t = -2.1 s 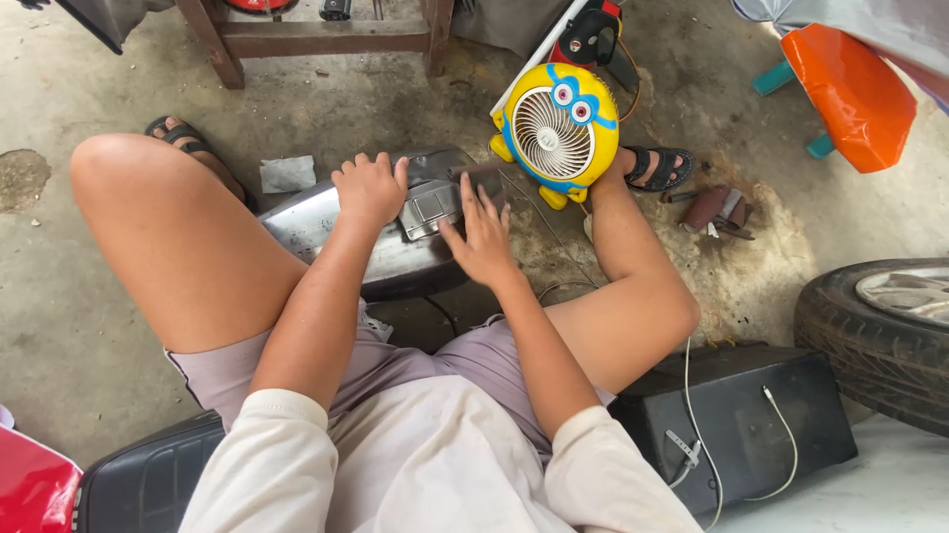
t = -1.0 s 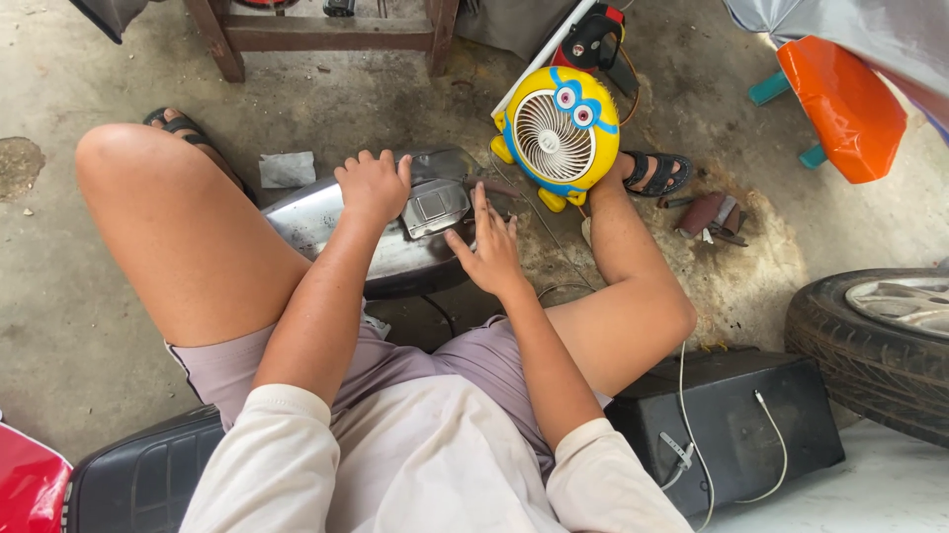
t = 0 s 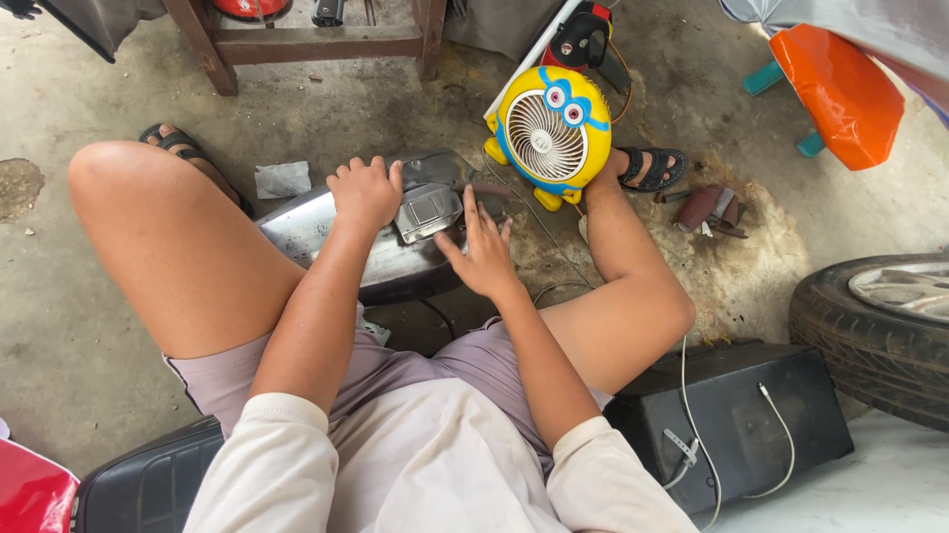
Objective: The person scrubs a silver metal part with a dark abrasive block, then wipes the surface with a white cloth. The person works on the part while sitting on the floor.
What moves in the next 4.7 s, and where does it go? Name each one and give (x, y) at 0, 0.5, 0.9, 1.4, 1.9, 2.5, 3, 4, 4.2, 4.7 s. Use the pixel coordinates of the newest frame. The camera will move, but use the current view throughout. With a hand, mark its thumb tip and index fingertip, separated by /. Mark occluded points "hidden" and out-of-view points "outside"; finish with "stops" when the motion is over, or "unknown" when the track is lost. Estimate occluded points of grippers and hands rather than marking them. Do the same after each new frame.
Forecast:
dark brown folded sandpaper: (483, 201) (482, 197) (482, 198) (479, 189) (480, 189) (462, 171) (466, 171) (467, 179) (480, 197) (484, 198)
right hand: (436, 237)/(470, 186) (426, 242)/(468, 185) (432, 244)/(472, 186) (433, 236)/(472, 181) (428, 246)/(471, 182) (416, 232)/(463, 163) (416, 229)/(462, 163) (436, 212)/(462, 183) (437, 246)/(463, 210) (435, 248)/(472, 205)

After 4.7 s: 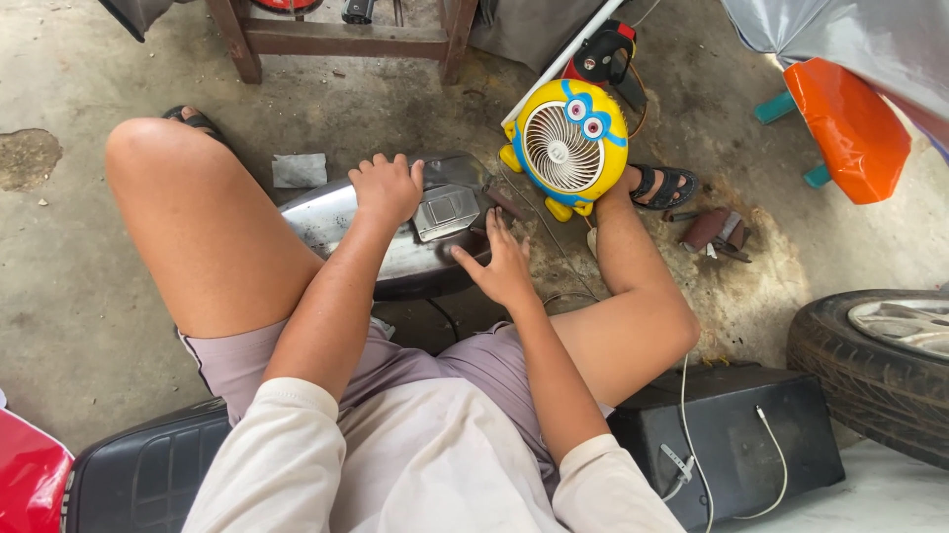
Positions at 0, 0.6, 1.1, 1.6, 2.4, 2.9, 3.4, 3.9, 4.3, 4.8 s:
dark brown folded sandpaper: (503, 204) (494, 189) (488, 185) (489, 184) (494, 197) (498, 199) (499, 202) (500, 198) (486, 177) (491, 183)
right hand: (452, 249)/(489, 210) (449, 236)/(481, 193) (452, 236)/(478, 194) (452, 236)/(479, 195) (458, 244)/(482, 202) (458, 254)/(483, 207) (458, 254)/(483, 208) (460, 252)/(483, 208) (448, 229)/(477, 189) (444, 241)/(485, 185)

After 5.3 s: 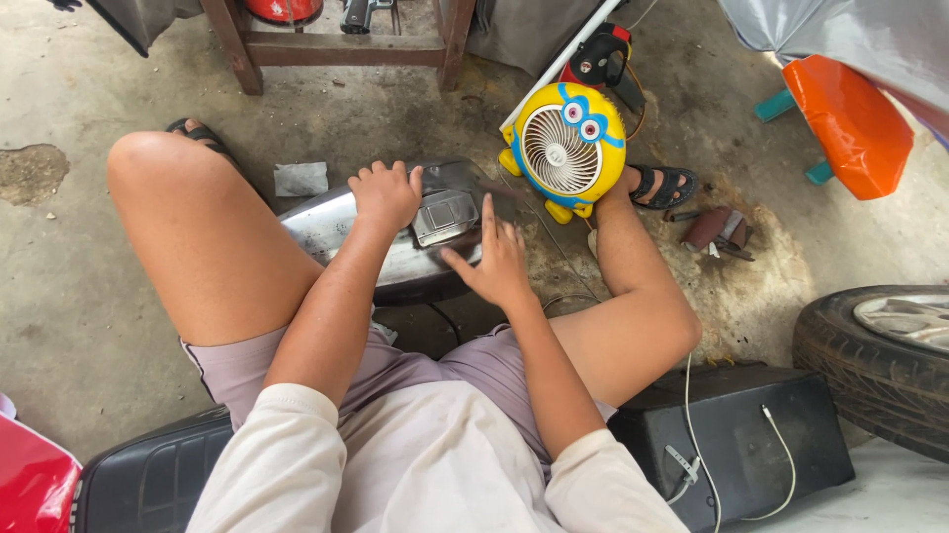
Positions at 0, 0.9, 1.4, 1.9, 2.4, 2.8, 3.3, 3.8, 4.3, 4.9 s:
dark brown folded sandpaper: (498, 200) (495, 192) (497, 196) (501, 203) (502, 217) (512, 238) (496, 244) (504, 235) (485, 244) (493, 240)
right hand: (443, 256)/(490, 197) (439, 243)/(489, 189) (440, 246)/(490, 190) (445, 245)/(493, 193) (445, 246)/(487, 208) (454, 246)/(492, 231) (426, 275)/(479, 234) (446, 252)/(492, 216) (414, 287)/(467, 240) (431, 262)/(485, 226)

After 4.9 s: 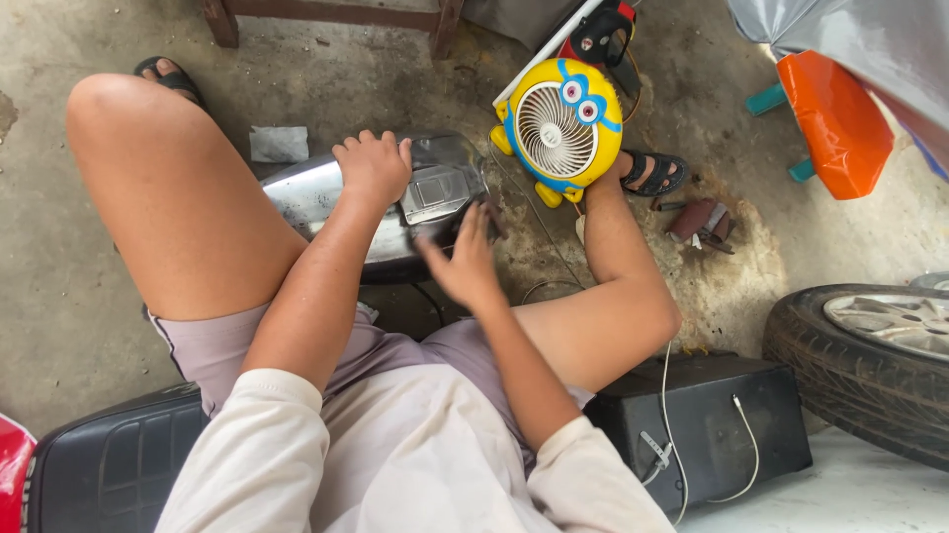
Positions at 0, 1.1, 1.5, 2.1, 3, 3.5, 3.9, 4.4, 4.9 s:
dark brown folded sandpaper: (483, 221) (481, 226) (503, 226) (499, 238) (495, 236) (494, 235) (492, 231) (500, 232) (504, 232)
right hand: (418, 242)/(476, 205) (416, 246)/(461, 218) (452, 214)/(492, 210) (442, 228)/(489, 220) (431, 237)/(487, 222) (422, 246)/(479, 227) (420, 245)/(480, 223) (440, 228)/(489, 220) (447, 224)/(489, 219)

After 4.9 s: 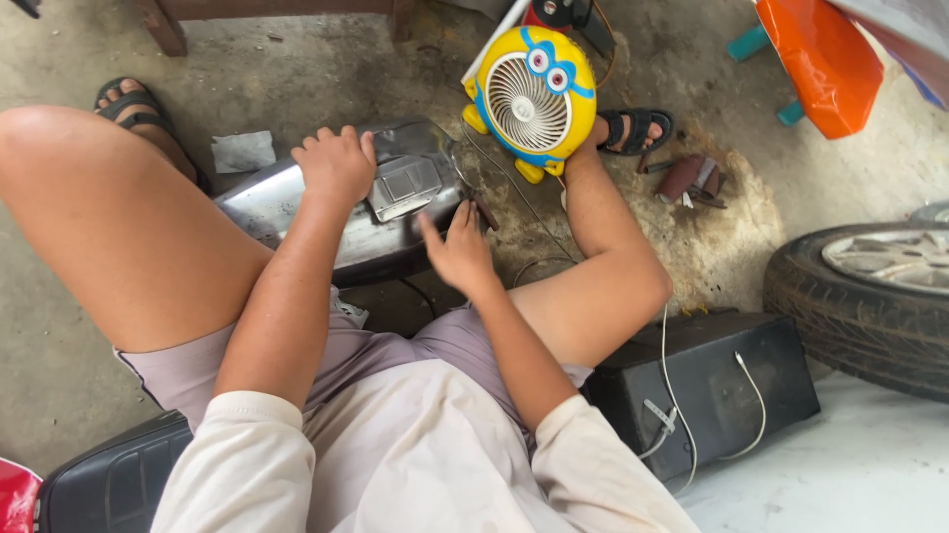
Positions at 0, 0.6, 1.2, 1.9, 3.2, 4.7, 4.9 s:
right hand: (419, 215)/(465, 205) (413, 216)/(466, 203) (402, 232)/(455, 213) (409, 223)/(460, 205) (408, 229)/(461, 210) (519, 184)/(479, 198) (499, 195)/(479, 203)

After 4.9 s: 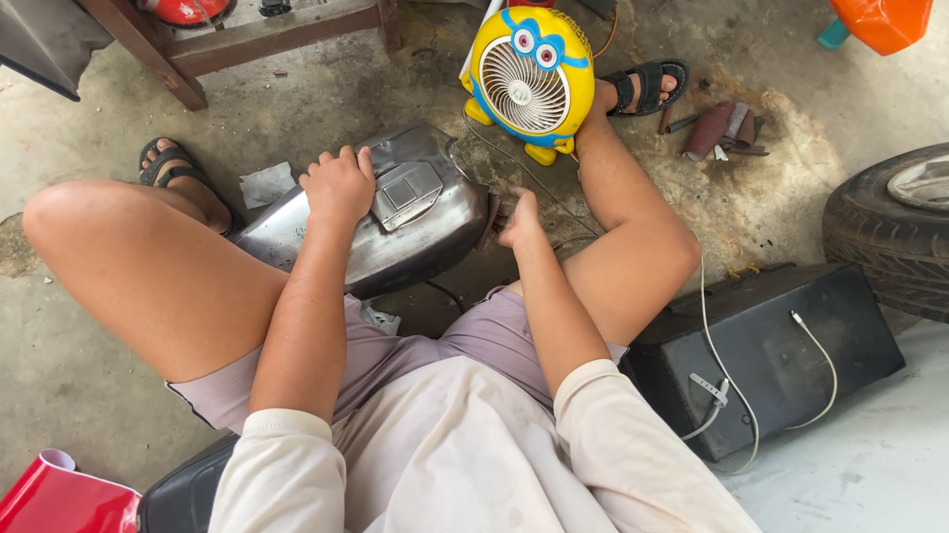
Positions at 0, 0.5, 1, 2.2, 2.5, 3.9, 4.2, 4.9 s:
dark brown folded sandpaper: (492, 221) (481, 220) (465, 210) (458, 179) (460, 174) (449, 205) stops
right hand: (508, 186)/(489, 198) (486, 199)/(484, 200) (423, 229)/(460, 204) (401, 222)/(444, 174) (406, 210)/(447, 164) (391, 249)/(439, 199) stops

